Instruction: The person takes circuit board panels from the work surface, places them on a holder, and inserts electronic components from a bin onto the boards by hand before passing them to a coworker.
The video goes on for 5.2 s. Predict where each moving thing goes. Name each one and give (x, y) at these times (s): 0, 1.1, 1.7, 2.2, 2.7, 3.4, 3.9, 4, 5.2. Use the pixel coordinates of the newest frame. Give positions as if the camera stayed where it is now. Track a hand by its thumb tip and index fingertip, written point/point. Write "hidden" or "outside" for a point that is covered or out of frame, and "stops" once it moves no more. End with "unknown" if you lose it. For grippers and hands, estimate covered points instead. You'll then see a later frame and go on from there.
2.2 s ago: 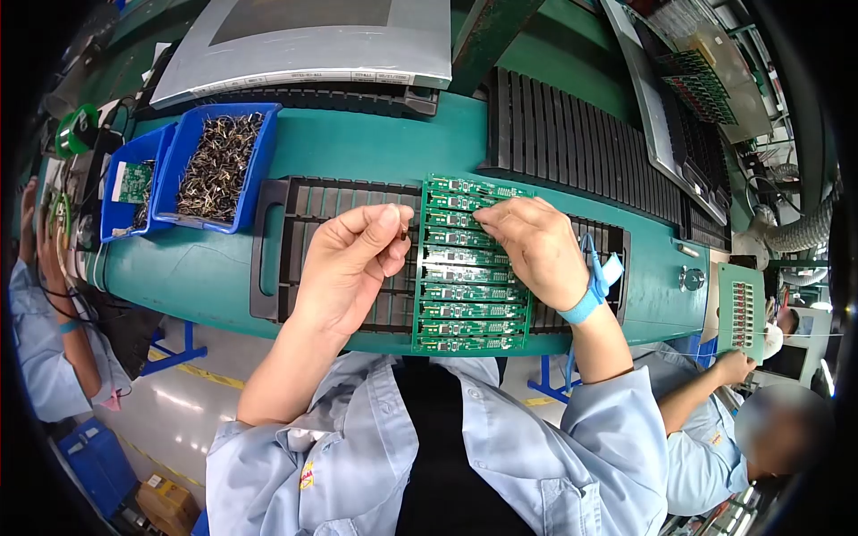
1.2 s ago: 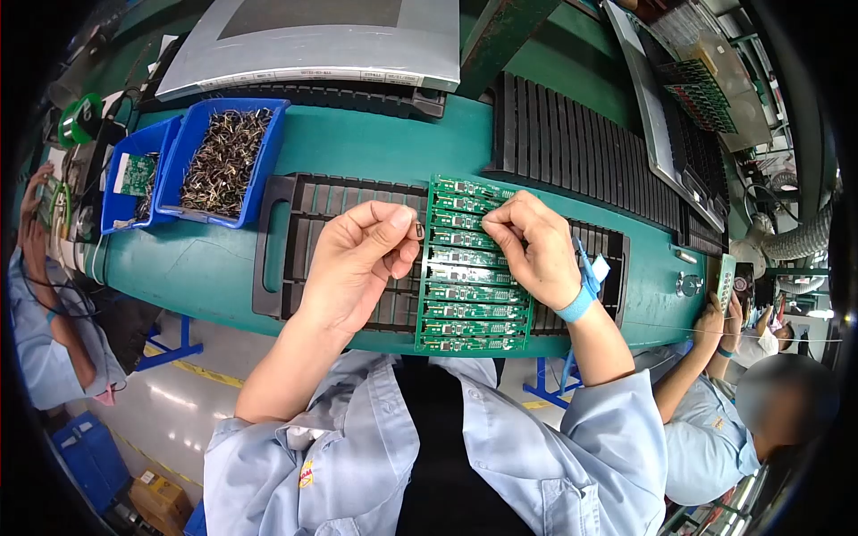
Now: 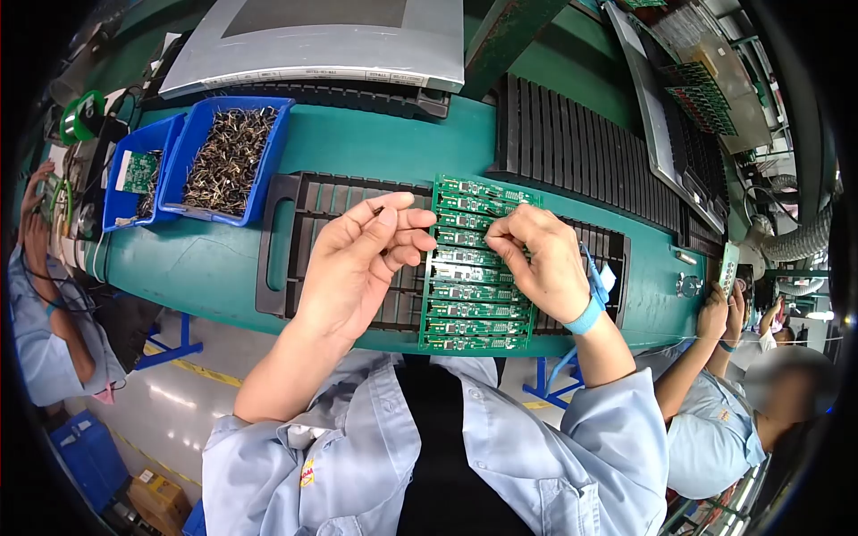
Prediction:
small black component with wire leads: hidden (412, 210) (440, 266) (486, 260) (476, 274) (489, 257) (486, 257) (485, 257) hidden
left hand: (395, 202)/(416, 200) (409, 221)/(426, 234) (425, 238)/(440, 258) (450, 257)/(457, 270) (461, 279)/(463, 275) (369, 223)/(396, 208) (377, 227)/(405, 215) (372, 230)/(404, 220) (377, 204)/(457, 203)
right hand: (497, 240)/(499, 239) (498, 244)/(500, 240) (493, 252)/(489, 244) (499, 270)/(493, 266) (485, 286)/(483, 279) (499, 261)/(500, 261) (496, 261)/(495, 259) (494, 262)/(494, 259) (441, 271)/(433, 253)

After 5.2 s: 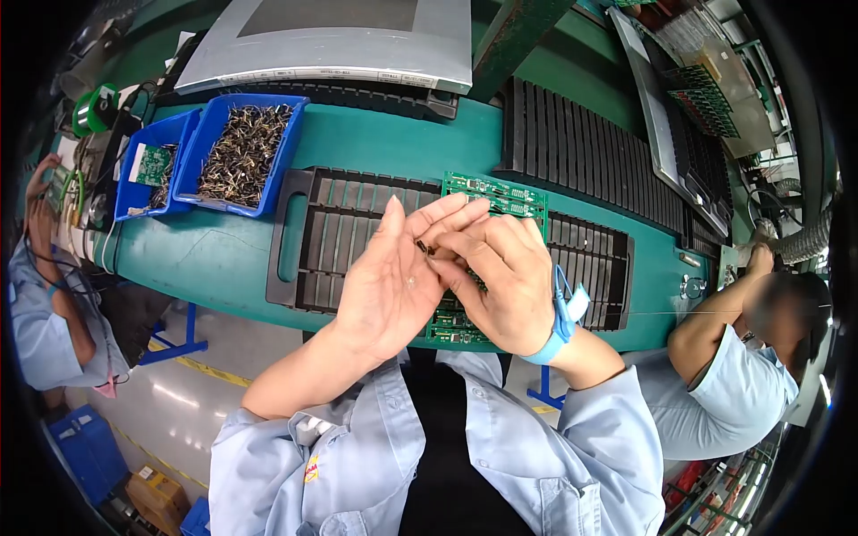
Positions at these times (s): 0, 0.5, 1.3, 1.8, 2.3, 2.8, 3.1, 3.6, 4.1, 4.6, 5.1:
small black component with wire leads: (424, 247) (491, 241) (491, 271) (492, 271) (489, 272) hidden hidden hidden hidden hidden hidden
small black component with wire leads: hidden hidden hidden hidden (410, 250) (458, 274) (471, 274) (496, 278) (494, 285) stops
left hand: (390, 195)/(466, 197) (416, 217)/(452, 209) (385, 248)/(405, 229) (388, 246)/(401, 217) (402, 248)/(405, 210) (447, 267)/(443, 228) (414, 252)/(417, 223) (256, 168)/(253, 151) (253, 172)/(255, 161) (248, 155)/(250, 152) (240, 141)/(245, 138)
right hand: (449, 262)/(442, 243) (493, 259)/(489, 244) (501, 273)/(501, 269) (503, 275)/(505, 274) (498, 274)/(499, 271) (466, 288)/(466, 260) (479, 288)/(473, 270) (509, 287)/(507, 279) (502, 291)/(503, 289) stops

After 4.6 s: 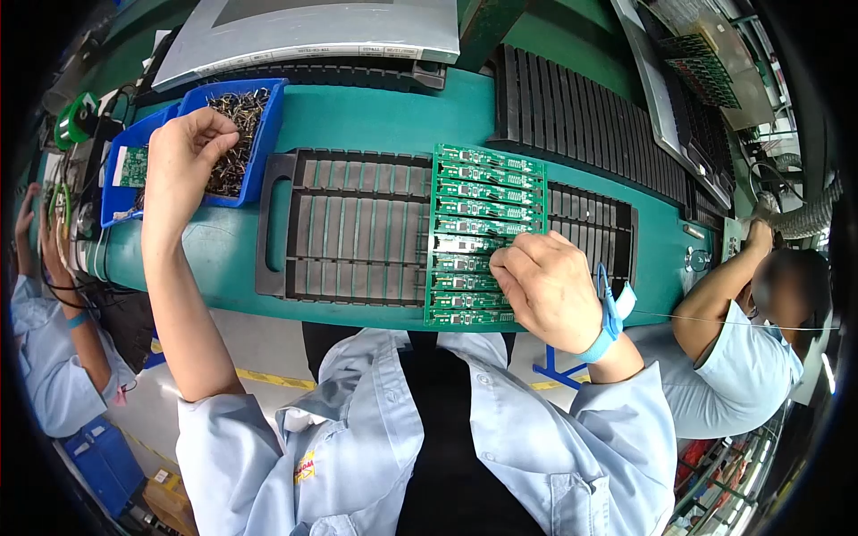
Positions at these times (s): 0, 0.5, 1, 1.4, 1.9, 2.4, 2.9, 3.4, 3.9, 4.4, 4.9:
small black component with wire leads: hidden hidden hidden hidden (217, 119) (455, 241) (480, 250) (491, 277) (489, 279) stops
left hand: (227, 144)/(229, 141) (218, 131)/(223, 127) (217, 130)/(222, 126) (211, 125)/(213, 120) (217, 108)/(214, 97) (446, 216)/(450, 204) (446, 228)/(468, 222) (375, 218)/(403, 202) (364, 213)/(397, 205) (374, 214)/(403, 210) (388, 226)/(402, 225)
right hand: (503, 269)/(501, 266) (504, 271)/(504, 268) (496, 274)/(497, 267) (505, 285)/(490, 263) (500, 257)/(493, 232) (463, 251)/(461, 231) (489, 260)/(490, 251) (500, 289)/(497, 281) stops

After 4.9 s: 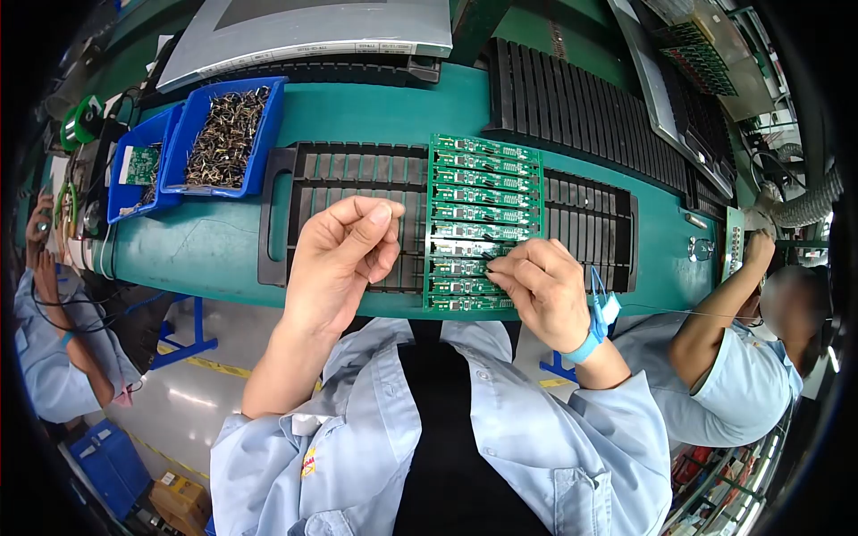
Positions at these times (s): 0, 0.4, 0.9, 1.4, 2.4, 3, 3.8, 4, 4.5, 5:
small black component with wire leads: hidden hidden (411, 219) (423, 228) (485, 283) stops
left hand: (383, 210)/(398, 209) (388, 210)/(401, 207) (393, 218)/(406, 212) (413, 234)/(427, 218) (374, 201)/(402, 188) (377, 205)/(401, 197) (392, 216)/(408, 211) stops

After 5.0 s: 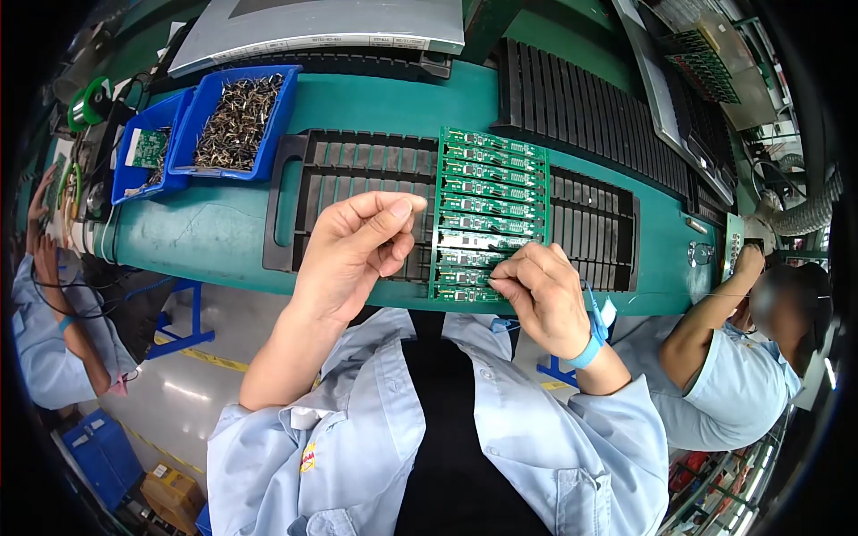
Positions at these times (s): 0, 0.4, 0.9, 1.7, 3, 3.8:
small black component with wire leads: (421, 210) (421, 210) (422, 212) (428, 212) (479, 254) (488, 295)
left hand: (404, 206)/(419, 202) (405, 205)/(420, 202) (408, 207)/(423, 203) (411, 208)/(424, 205) (469, 249)/(479, 215) (228, 110)/(246, 87)
right hand: (498, 281)/(500, 278) (495, 286)/(496, 280) (614, 382)/(640, 167) (644, 312)/(662, 168) (493, 265)/(495, 256) (495, 295)/(499, 293)

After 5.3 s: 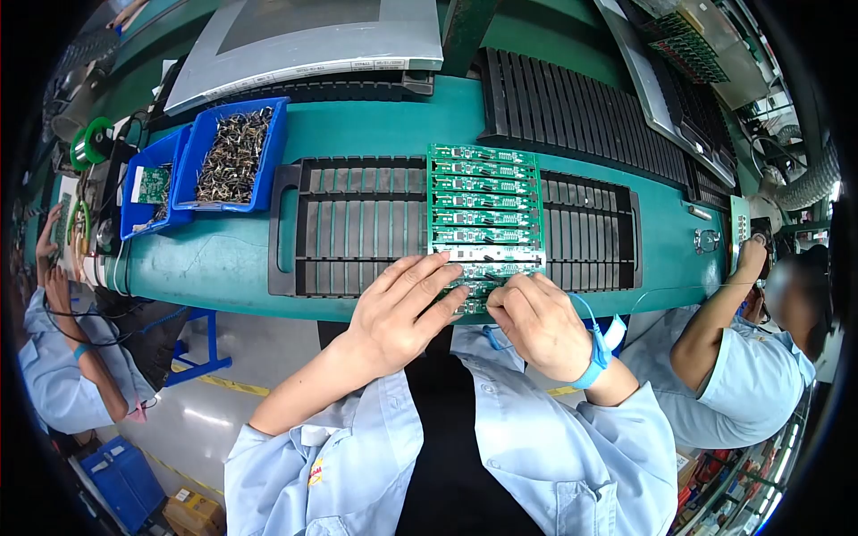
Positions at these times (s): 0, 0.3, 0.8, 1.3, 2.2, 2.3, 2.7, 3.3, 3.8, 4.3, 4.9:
right hand: (497, 309)/(498, 306) (490, 311)/(492, 304) (495, 313)/(498, 307) (494, 314)/(489, 304) (497, 309)/(493, 301) (499, 310)/(495, 300) (494, 289)/(492, 280) (497, 273)/(491, 267) (494, 254)/(492, 246) (493, 237)/(491, 231) (493, 257)/(491, 252)

